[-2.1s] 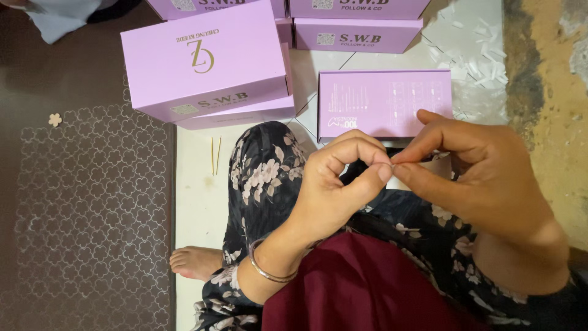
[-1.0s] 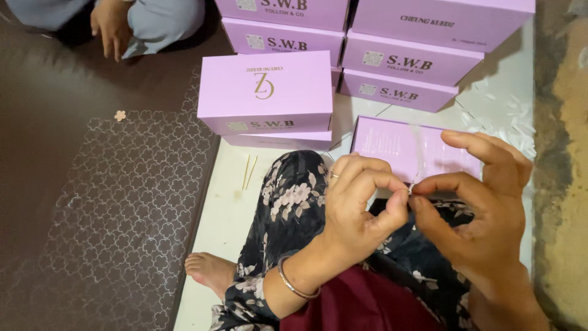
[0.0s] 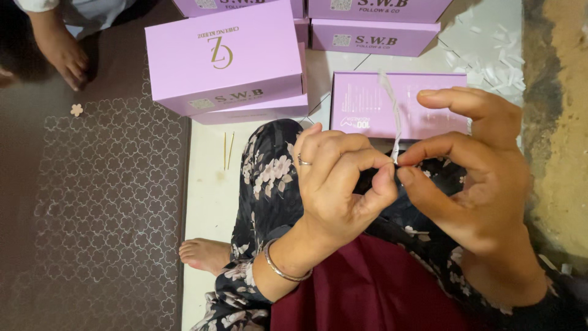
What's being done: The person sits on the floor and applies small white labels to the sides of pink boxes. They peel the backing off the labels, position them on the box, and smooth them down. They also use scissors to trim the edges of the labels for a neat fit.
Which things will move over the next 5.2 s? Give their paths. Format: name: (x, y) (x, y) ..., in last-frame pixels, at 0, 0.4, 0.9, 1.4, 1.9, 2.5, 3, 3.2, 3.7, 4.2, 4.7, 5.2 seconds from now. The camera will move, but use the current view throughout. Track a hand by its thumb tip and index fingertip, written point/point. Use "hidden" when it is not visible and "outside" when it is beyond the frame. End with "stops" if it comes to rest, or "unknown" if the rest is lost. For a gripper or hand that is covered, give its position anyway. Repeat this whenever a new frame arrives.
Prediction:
white printed label: (395, 118) (407, 115) (394, 114) (396, 130) (408, 131) (421, 131) (409, 143) (412, 134) (403, 134) (416, 129) (391, 140) (323, 128)
white label backing strip: hidden hidden hidden hidden hidden hidden hidden hidden hidden (418, 142) (453, 135) (508, 139)
left hand: (390, 163)/(380, 161) (395, 165)/(388, 164) (395, 165)/(390, 165) (397, 172)/(391, 169) (400, 169)/(393, 163) (407, 165)/(399, 157) (393, 162)/(402, 165) (390, 155)/(406, 163) (399, 164)/(397, 167) (392, 158)/(390, 159) (346, 141)/(345, 143) (301, 122)/(310, 124)
right hand: (402, 176)/(410, 165) (403, 173)/(415, 168) (406, 173)/(414, 168) (406, 177)/(412, 175) (407, 175)/(417, 171) (401, 165)/(417, 165) (415, 170)/(418, 168) (416, 165)/(419, 168) (421, 161)/(418, 153) (421, 162)/(423, 158) (490, 130)/(495, 137) (520, 151)/(522, 154)

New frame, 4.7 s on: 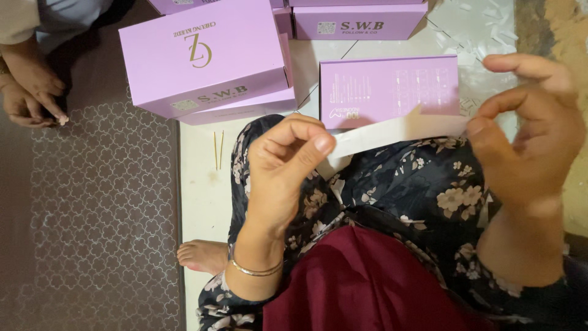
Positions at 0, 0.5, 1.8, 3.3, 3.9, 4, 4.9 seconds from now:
pink cardboard shoe box: (389, 92) (389, 92) (389, 92) (389, 92) (389, 92) (389, 92) (400, 93)
white printed label: (372, 137) (304, 129) (358, 119) (382, 120) (371, 106) (374, 109) hidden
white label backing strip: (439, 125) (501, 122) hidden hidden hidden hidden hidden
left hand: (326, 141)/(326, 143) (280, 124)/(290, 125) (379, 142)/(374, 139) (346, 126)/(343, 118) (339, 113)/(335, 101) (342, 117)/(318, 103) (356, 65)/(318, 60)
right hand: (476, 118)/(482, 124) (513, 134)/(515, 137) (369, 152)/(388, 145) (420, 110)/(427, 116) (398, 100)/(401, 99) (398, 101)/(400, 100) (447, 92)/(489, 60)

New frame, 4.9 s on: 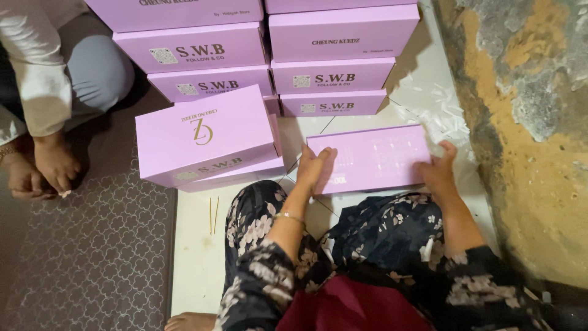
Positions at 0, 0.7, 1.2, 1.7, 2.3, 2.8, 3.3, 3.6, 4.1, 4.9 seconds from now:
pink cardboard shoe box: (370, 160) (428, 188) (402, 221) (400, 205) (407, 190) (368, 174) (341, 166) (364, 178) (360, 172) (381, 194)
white printed label: hidden (570, 118) (556, 114) hidden hidden hidden (491, 124) (478, 159) (430, 135) (341, 84)
left hand: (333, 138)/(303, 134) (302, 192)/(308, 172) (301, 260)/(241, 165) (301, 229)/(247, 161) (403, 304)/(355, 276) (392, 306)/(272, 218) (340, 216)/(314, 178) (356, 227)/(342, 183) (359, 226)/(339, 177) (398, 250)/(418, 236)
right hand: (412, 156)/(440, 131) (531, 184)/(518, 137) (576, 224)/(527, 162) (573, 219)/(538, 149) (487, 161)/(488, 124) (424, 155)/(427, 132) (510, 156)/(503, 141) (505, 170)/(498, 176) (425, 168)/(441, 153) (367, 138)/(359, 98)

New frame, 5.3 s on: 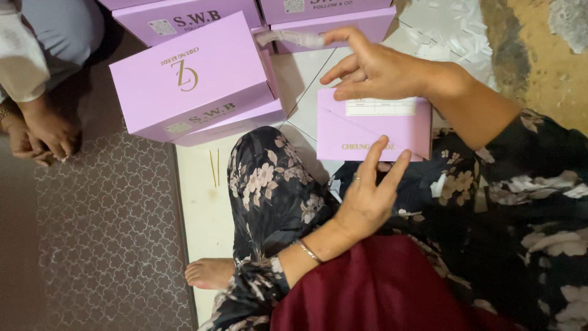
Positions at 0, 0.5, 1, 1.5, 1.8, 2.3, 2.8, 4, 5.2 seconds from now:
white printed label: (294, 39) (351, 38) (396, 96) (374, 105) (373, 103) (373, 102) (373, 101) stops
left hand: (388, 183)/(407, 156) (348, 164)/(343, 77) (365, 166)/(328, 98) (369, 169)/(339, 107) (369, 170)/(348, 107) (368, 172)/(354, 110) (369, 168)/(357, 109) stops
right hand: (340, 94)/(329, 37) (359, 68)/(373, 21) (418, 84)/(426, 86) (392, 95)/(407, 96) (390, 91)/(407, 94) (389, 89)/(406, 92) (390, 88)/(407, 90) (386, 85)/(402, 88) (382, 84)/(400, 84)

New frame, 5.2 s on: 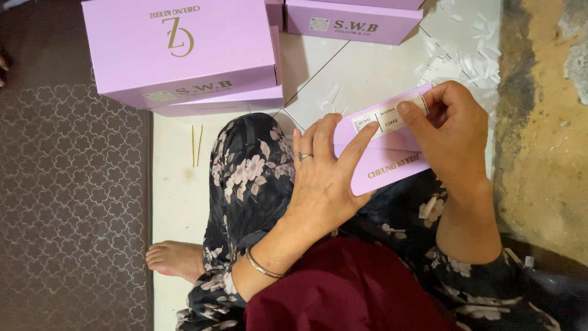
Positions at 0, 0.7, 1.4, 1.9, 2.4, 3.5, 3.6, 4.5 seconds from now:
pink cardboard shoe box: (388, 140) (387, 137) (387, 137) (386, 137) (384, 137) (386, 143) (391, 148) (390, 166)
white printed label: (389, 118) (388, 114) (389, 114) (386, 115) (384, 115) (390, 124) (391, 128) (397, 145)
left hand: (372, 190)/(374, 126) (371, 188)/(372, 122) (371, 188)/(374, 124) (370, 187)/(372, 123) (369, 186)/(367, 124) (388, 192)/(365, 138) (390, 173)/(361, 138) (377, 154)/(361, 126)
right hand: (404, 104)/(421, 108) (400, 100)/(418, 106) (403, 99)/(421, 107) (401, 99)/(420, 109) (397, 100)/(423, 108) (419, 100)/(424, 82) (421, 103)/(424, 86) (432, 122)/(420, 106)

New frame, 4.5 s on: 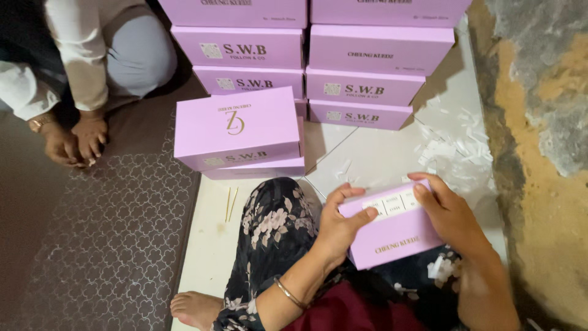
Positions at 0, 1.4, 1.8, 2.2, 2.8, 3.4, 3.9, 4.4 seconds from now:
pink cardboard shoe box: (393, 226) hidden outside outside outside hidden hidden hidden
right hand: (418, 186)/(410, 176) (425, 190)/(430, 194) (426, 189)/(430, 197) (428, 190)/(432, 195) (427, 190)/(430, 192) (391, 283)/(387, 250) (406, 285)/(396, 272) (430, 287)/(411, 277)

